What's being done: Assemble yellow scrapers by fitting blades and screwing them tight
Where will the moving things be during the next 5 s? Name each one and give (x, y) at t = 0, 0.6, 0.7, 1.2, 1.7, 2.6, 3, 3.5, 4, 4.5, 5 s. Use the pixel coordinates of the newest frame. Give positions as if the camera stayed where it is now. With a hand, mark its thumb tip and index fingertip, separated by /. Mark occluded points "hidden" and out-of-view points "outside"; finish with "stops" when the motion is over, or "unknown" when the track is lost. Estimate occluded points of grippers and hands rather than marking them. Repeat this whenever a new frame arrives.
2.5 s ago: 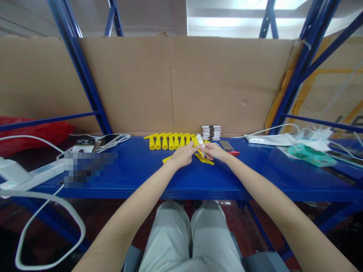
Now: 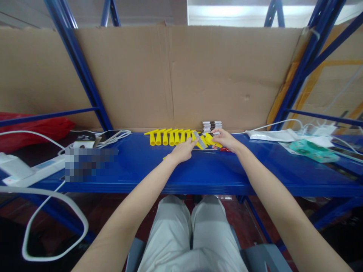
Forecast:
yellow scraper handle: (190, 144) (191, 144) (191, 144) (192, 144) (192, 145) (194, 150) stops
yellow clamp plate: (213, 142) (209, 147) (209, 147) (208, 141) (210, 139) (203, 144) stops
left hand: (188, 148)/(198, 138) (191, 148)/(201, 138) (191, 148)/(202, 138) (192, 147)/(202, 141) (192, 148)/(202, 143) (194, 153)/(202, 149) (195, 153)/(202, 149) (194, 152)/(203, 148) (193, 153)/(201, 148) (194, 153)/(199, 145) (194, 153)/(199, 145)
right hand: (211, 140)/(211, 135) (200, 146)/(204, 148) (201, 146)/(205, 148) (204, 149)/(204, 147) (209, 140)/(206, 137) (202, 143)/(197, 139) stops

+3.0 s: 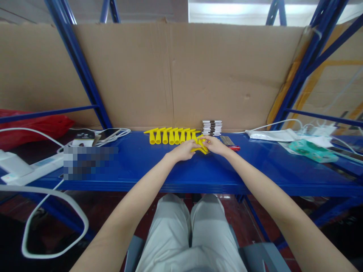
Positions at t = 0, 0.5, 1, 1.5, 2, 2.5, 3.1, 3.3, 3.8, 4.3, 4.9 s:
left hand: (194, 152)/(202, 148) (194, 151)/(202, 147) (193, 152)/(201, 147) (193, 152)/(199, 144) (193, 152)/(199, 144) (193, 151)/(200, 145) (192, 148)/(198, 146) (191, 146)/(198, 144) (196, 147)/(201, 140) (194, 145)/(198, 137) (196, 147)/(201, 139)
right hand: (202, 142)/(197, 139) (202, 142)/(196, 139) (202, 143)/(196, 140) (202, 143)/(197, 140) (202, 144)/(196, 141) (201, 144)/(196, 142) (200, 145)/(196, 139) (200, 144)/(200, 145) (197, 147)/(200, 149) (214, 137)/(212, 139) (214, 145)/(213, 145)

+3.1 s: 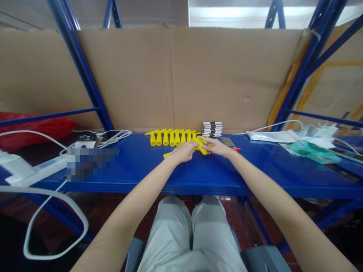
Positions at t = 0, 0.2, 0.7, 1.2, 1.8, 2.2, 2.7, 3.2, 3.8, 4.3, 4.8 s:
metal scraper blade: hidden hidden hidden (203, 143) (204, 144) (205, 145) (207, 147) (208, 149) (208, 149) (209, 153) (209, 152)
yellow clamp plate: (201, 146) (202, 142) (200, 144) (199, 142) (201, 144) (203, 145) (204, 148) (204, 149) stops
left hand: (193, 150)/(199, 148) (192, 147)/(199, 146) (196, 149)/(202, 141) (195, 147)/(199, 138) (197, 148)/(201, 141) (198, 149)/(203, 141) (199, 151)/(204, 144) (200, 153)/(205, 146) (200, 153)/(205, 147) stops
right hand: (201, 146)/(197, 141) (200, 145)/(201, 147) (198, 149)/(201, 150) (215, 139)/(212, 141) (215, 146)/(214, 146) (215, 147)/(216, 148) (216, 144)/(218, 147) (217, 143)/(216, 144) (214, 144)/(212, 145) (214, 146)/(212, 148) (207, 139)/(207, 140)

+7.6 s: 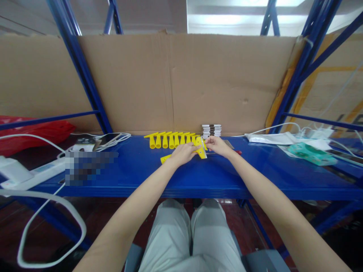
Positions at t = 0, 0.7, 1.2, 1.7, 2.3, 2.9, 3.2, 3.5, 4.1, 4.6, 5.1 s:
yellow scraper handle: (192, 151) (194, 153) (194, 154) (193, 154) (193, 154) (194, 153) (194, 153) (193, 152) (192, 150) (189, 147) (179, 153)
yellow clamp plate: (200, 149) (202, 153) (202, 154) (201, 153) (202, 152) (203, 153) (203, 153) (202, 152) (200, 149) (200, 147) (194, 140)
left hand: (196, 153)/(200, 147) (197, 156)/(202, 151) (198, 156)/(202, 150) (196, 155)/(201, 150) (196, 154)/(202, 148) (197, 154)/(203, 147) (197, 154)/(202, 147) (196, 153)/(202, 146) (196, 151)/(200, 145) (193, 148)/(196, 142) (191, 143)/(193, 150)
right hand: (206, 145)/(206, 143) (209, 147)/(206, 145) (208, 145)/(203, 143) (205, 147)/(206, 145) (206, 146)/(207, 143) (206, 146)/(205, 144) (204, 145)/(206, 144) (204, 144)/(210, 144) (201, 146)/(208, 146) (206, 141)/(212, 141) (203, 153)/(207, 151)

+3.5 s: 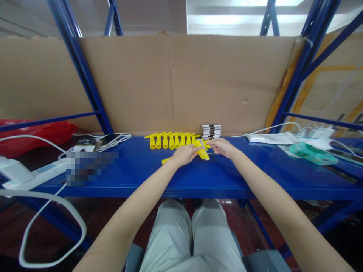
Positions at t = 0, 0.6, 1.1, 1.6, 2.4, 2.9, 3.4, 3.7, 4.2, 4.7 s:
yellow scraper handle: (193, 153) (192, 150) (190, 147) (180, 153) (186, 148) (188, 149) (189, 152) (189, 154) (185, 152) (186, 152)
metal scraper blade: (204, 147) (205, 146) (207, 143) (206, 154) (206, 158) (207, 158) (209, 152) (209, 151) (211, 142) (212, 140)
yellow clamp plate: (202, 152) (201, 150) (200, 147) (194, 141) (195, 147) (198, 149) (199, 153) (211, 165) stops
left hand: (197, 153)/(202, 147) (196, 151)/(200, 145) (193, 148)/(196, 142) (192, 143)/(193, 150) (189, 150)/(191, 143) (192, 151)/(195, 145) (193, 155)/(194, 148) (194, 155)/(195, 153) (189, 152)/(190, 148) (190, 153)/(191, 148)
right hand: (205, 144)/(210, 144) (201, 146)/(208, 146) (206, 141)/(212, 141) (203, 153)/(207, 151) (203, 158)/(208, 156) (205, 156)/(207, 155) (208, 151)/(210, 151) (209, 150)/(212, 150) (210, 142)/(213, 141) (210, 138)/(210, 138)

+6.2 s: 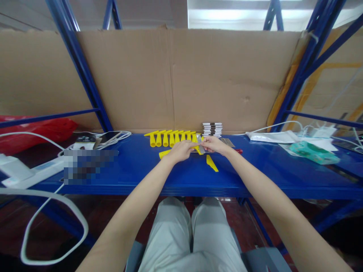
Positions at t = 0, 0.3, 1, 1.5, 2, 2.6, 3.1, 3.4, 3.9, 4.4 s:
yellow clamp plate: (212, 163) (212, 163) (212, 163) (212, 163) (209, 162) (211, 153) (203, 143) (201, 146) stops
left hand: (192, 148)/(199, 144) (191, 147)/(199, 143) (192, 147)/(198, 143) (188, 147)/(194, 143) (188, 146)/(194, 142) (189, 147)/(195, 142) (195, 151)/(201, 149) (195, 151)/(201, 151) (194, 150)/(198, 151) (194, 150)/(198, 150)
right hand: (200, 144)/(204, 146) (198, 145)/(202, 147) (196, 146)/(201, 148) (203, 151)/(213, 155) (204, 167)/(211, 162) (205, 152)/(215, 152) (201, 141)/(207, 145) (201, 144)/(200, 144) (199, 146)/(197, 143) (199, 146)/(196, 144)

